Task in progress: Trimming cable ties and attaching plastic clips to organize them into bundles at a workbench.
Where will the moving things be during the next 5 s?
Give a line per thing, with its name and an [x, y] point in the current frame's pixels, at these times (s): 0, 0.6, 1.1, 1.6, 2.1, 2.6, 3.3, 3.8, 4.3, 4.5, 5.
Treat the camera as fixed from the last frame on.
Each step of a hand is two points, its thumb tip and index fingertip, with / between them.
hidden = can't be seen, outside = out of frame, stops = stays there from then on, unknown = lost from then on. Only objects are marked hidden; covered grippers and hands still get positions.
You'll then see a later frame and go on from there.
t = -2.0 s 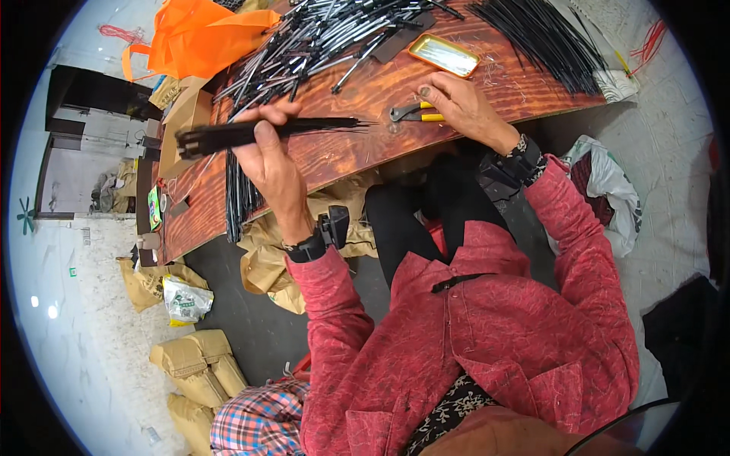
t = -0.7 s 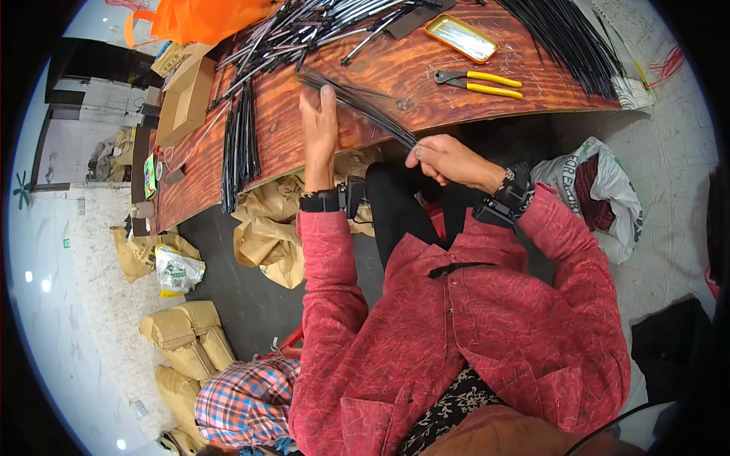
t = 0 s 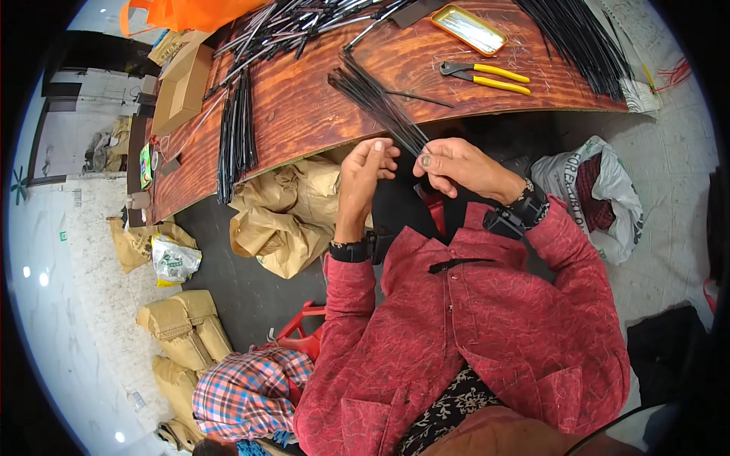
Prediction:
bundle of thin black rods: [394, 120] [391, 125] [378, 120] [341, 113] [353, 115] [350, 118] [327, 113] [348, 123] [349, 116] stops
left hand: [377, 141]/[385, 139] [387, 133]/[393, 132] [383, 128]/[380, 123] [331, 90]/[328, 79] [330, 82]/[334, 74] [316, 80]/[323, 71] [288, 82]/[296, 80] [307, 81]/[315, 79] [311, 80]/[322, 80] stops
right hand: [423, 157]/[422, 171] [425, 174]/[426, 187] [422, 171]/[423, 188] [409, 174]/[409, 188] [371, 142]/[366, 158] [377, 136]/[366, 157] [401, 127]/[385, 142] [387, 152]/[374, 167] [369, 121]/[368, 134] [367, 118]/[373, 133] [370, 114]/[364, 122]

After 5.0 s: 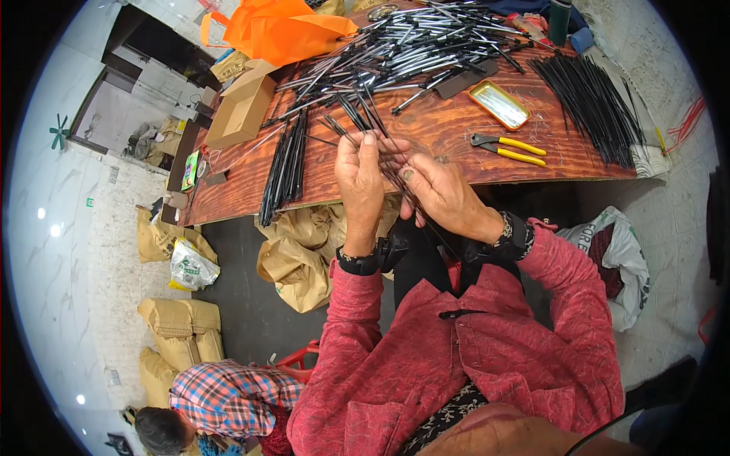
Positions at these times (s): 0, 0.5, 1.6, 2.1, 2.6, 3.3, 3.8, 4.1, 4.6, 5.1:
bundle of thin black rods: [394, 171] [393, 166] [391, 142] [384, 145] [394, 150] [395, 156] [404, 151] [372, 155] [377, 153] [382, 152]
left hand: [367, 134]/[376, 136] [369, 135]/[380, 133] [384, 137]/[385, 134] [367, 133]/[376, 131] [372, 131]/[381, 129] [380, 134]/[385, 133] [388, 133]/[397, 122] [344, 136]/[354, 124] [358, 135]/[368, 124] [365, 135]/[374, 125]
right hand: [409, 173]/[403, 179] [401, 170]/[398, 179] [420, 140]/[420, 152] [440, 133]/[441, 150] [422, 163]/[426, 171] [415, 170]/[419, 174] [415, 179]/[413, 182] [440, 177]/[442, 179] [569, 112]/[575, 112] [565, 112]/[573, 116]

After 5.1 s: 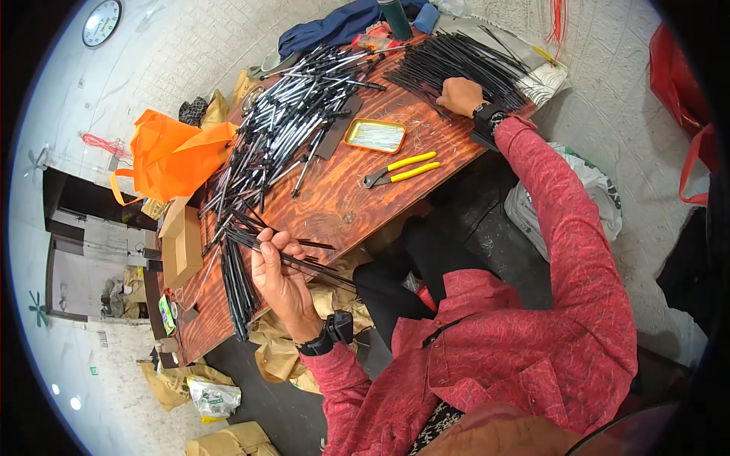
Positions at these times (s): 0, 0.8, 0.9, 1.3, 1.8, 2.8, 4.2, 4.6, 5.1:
bundle of thin black rods: [283, 251] [282, 250] [283, 250] [281, 245] [274, 225] [286, 243] [308, 233] [305, 252] [311, 252]
single thin black rod: hidden [430, 103] [428, 106] [427, 91] [384, 159] hidden hidden hidden hidden
left hand: [261, 246]/[266, 231] [262, 245]/[268, 232] [263, 244]/[270, 230] [262, 239]/[268, 226] [259, 215]/[267, 205] [248, 228]/[261, 225] [286, 246]/[306, 227] [271, 231]/[284, 206] [286, 305]/[276, 281]
right hand: [441, 99]/[451, 96] [431, 101]/[440, 101] [429, 105]/[436, 103] [432, 90]/[438, 91] [373, 146]/[378, 144] [397, 179]/[403, 168] [320, 233]/[324, 244] [304, 256]/[312, 271] [289, 244]/[298, 261]

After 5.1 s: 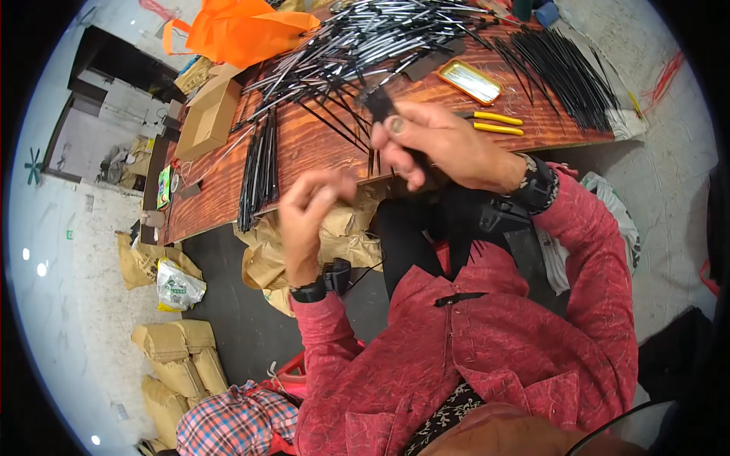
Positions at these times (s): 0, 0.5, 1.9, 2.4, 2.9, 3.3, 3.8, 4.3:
bundle of thin black rods: [405, 142] [414, 140] [433, 128] [439, 119] [446, 133] [446, 122] [463, 129] [459, 143]
left hand: [336, 195]/[335, 164] [420, 160]/[423, 148] [397, 143]/[391, 135] [403, 134]/[396, 121] [418, 129]/[404, 109] [396, 134]/[391, 125] [377, 143]/[362, 94] [354, 136]/[366, 106]
right hand: [387, 123]/[381, 148] [403, 134]/[392, 158] [392, 78]/[375, 103] [393, 67]/[374, 93] [407, 48]/[396, 70] [423, 63]/[412, 82] [435, 111]/[425, 130] [432, 119]/[420, 148]

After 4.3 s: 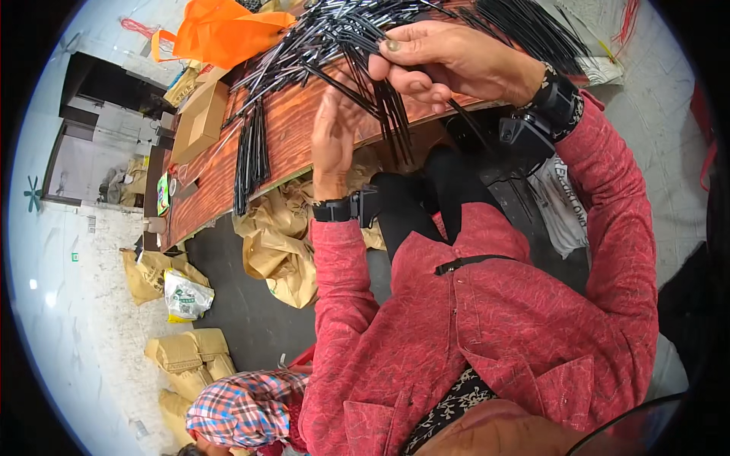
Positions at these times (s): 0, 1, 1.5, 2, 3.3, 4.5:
bundle of thin black rods: [422, 80] [417, 76] [398, 72] [362, 60] [352, 82] [371, 94]
left hand: [329, 93]/[339, 70] [400, 109]/[398, 87] [359, 97]/[359, 73] [310, 76]/[313, 50] [284, 113]/[288, 79] [374, 125]/[378, 115]
right hand: [383, 47]/[379, 76] [378, 43]/[368, 67] [379, 48]/[373, 78] [385, 38]/[388, 91] [369, 61]/[376, 98] [368, 64]/[367, 88]

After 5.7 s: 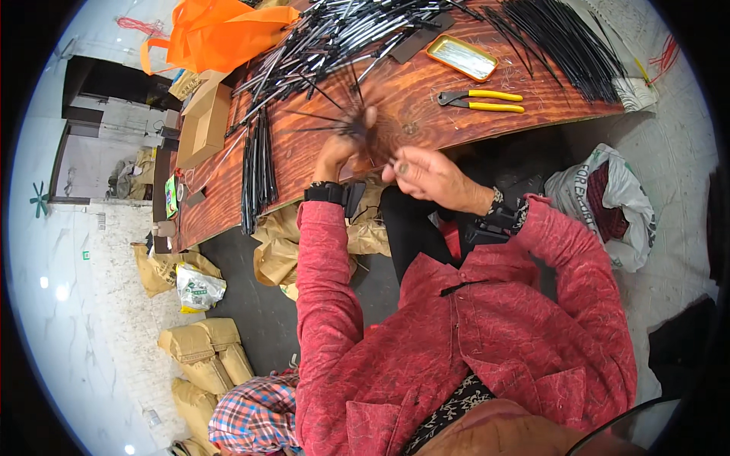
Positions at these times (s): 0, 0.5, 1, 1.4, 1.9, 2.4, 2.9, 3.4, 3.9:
bundle of thin black rods: [371, 137] [404, 171] [404, 169] [405, 147] [398, 128] [397, 132] stops
left hand: [374, 106]/[376, 93] [400, 133]/[407, 113] [400, 139]/[405, 117] [394, 130]/[402, 117] [376, 114]/[376, 93] [381, 118]/[377, 114] [381, 119]/[377, 111] [388, 113]/[388, 101] [381, 109]/[381, 98]
right hand: [399, 162]/[392, 177] [431, 195]/[431, 186] [381, 167]/[373, 147] [379, 139]/[385, 122] [377, 120]/[377, 103] [386, 124]/[385, 106] [388, 130]/[391, 119] [392, 132]/[401, 121] [453, 54]/[461, 53]

